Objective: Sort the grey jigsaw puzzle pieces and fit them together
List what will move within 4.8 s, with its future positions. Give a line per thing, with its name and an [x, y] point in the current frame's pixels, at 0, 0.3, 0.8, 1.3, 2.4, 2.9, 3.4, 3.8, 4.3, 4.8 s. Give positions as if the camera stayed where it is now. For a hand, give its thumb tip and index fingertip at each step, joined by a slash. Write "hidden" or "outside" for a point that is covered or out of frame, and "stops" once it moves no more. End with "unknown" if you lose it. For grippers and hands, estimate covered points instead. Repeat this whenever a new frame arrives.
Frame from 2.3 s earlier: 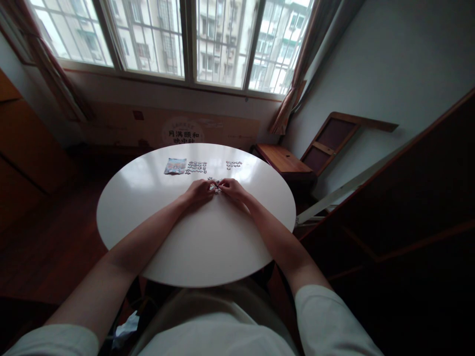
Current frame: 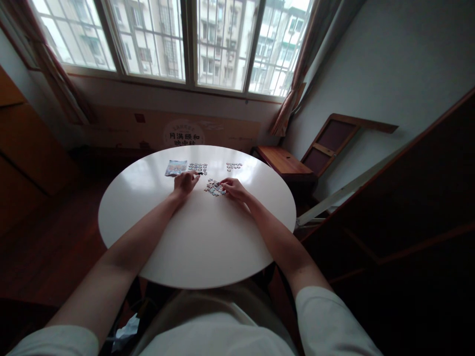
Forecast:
left hand: [199, 176]/[198, 175] [196, 180]/[194, 180] [196, 181]/[197, 179] [202, 182]/[199, 182] [206, 185]/[208, 182] [207, 186]/[209, 184] stops

